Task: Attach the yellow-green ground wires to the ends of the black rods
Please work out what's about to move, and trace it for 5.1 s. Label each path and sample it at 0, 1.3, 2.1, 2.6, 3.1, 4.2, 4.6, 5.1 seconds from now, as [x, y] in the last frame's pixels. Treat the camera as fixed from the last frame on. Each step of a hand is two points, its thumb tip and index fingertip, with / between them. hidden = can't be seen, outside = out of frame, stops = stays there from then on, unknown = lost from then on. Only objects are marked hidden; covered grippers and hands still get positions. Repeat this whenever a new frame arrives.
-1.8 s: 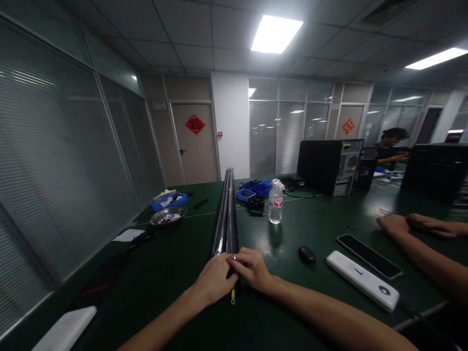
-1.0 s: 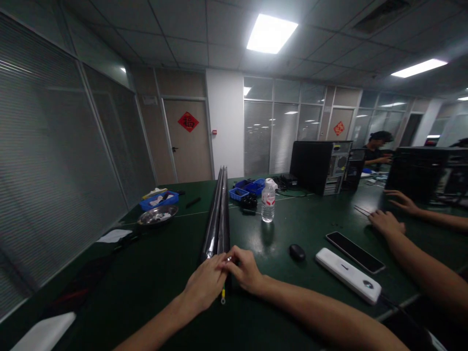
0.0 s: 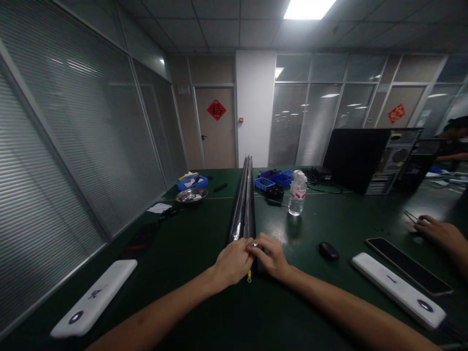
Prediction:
small silver fastener: [255, 245] [255, 245] [255, 246] [255, 243] [255, 241] [265, 232] [260, 235] [261, 230]
right hand: [252, 249]/[248, 251] [252, 249]/[246, 251] [251, 250]/[247, 252] [251, 248]/[249, 252] [253, 247]/[249, 251] [258, 237]/[256, 245] [255, 240]/[254, 247] [257, 236]/[256, 245]

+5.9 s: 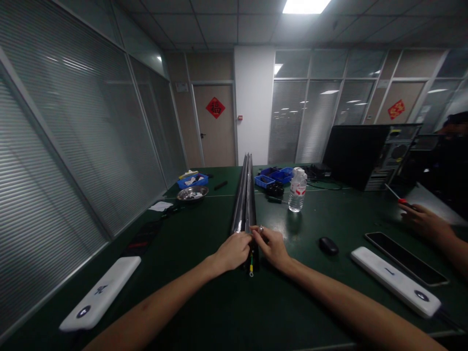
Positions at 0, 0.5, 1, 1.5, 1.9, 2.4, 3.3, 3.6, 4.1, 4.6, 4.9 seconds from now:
right hand: [255, 234]/[250, 232] [255, 233]/[255, 242] [253, 235]/[255, 244] [252, 237]/[255, 240] [254, 240]/[256, 243] stops

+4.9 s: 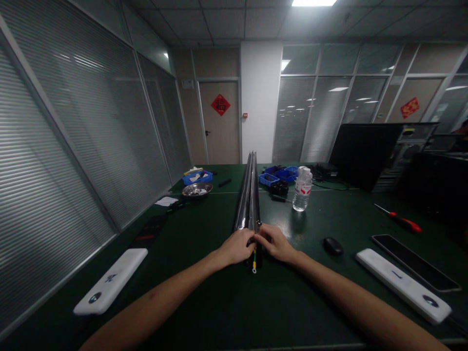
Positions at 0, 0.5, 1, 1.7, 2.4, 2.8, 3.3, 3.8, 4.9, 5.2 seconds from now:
right hand: [256, 237]/[260, 242] [257, 237]/[258, 242] [256, 239]/[259, 243] [255, 239]/[259, 243] [257, 237]/[259, 243] [255, 239]/[258, 243] [256, 238]/[260, 243] [256, 236]/[260, 242] [267, 221]/[269, 233] [260, 226]/[268, 243]

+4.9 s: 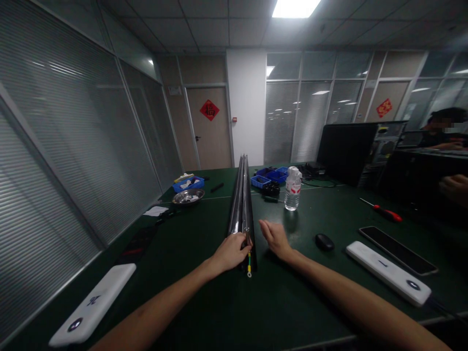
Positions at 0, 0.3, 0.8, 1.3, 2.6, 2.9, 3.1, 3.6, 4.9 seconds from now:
right hand: [260, 223]/[263, 236] [254, 230]/[262, 246] [247, 238]/[247, 238] [249, 236]/[249, 239] [249, 237]/[249, 237] [249, 237]/[249, 238] stops

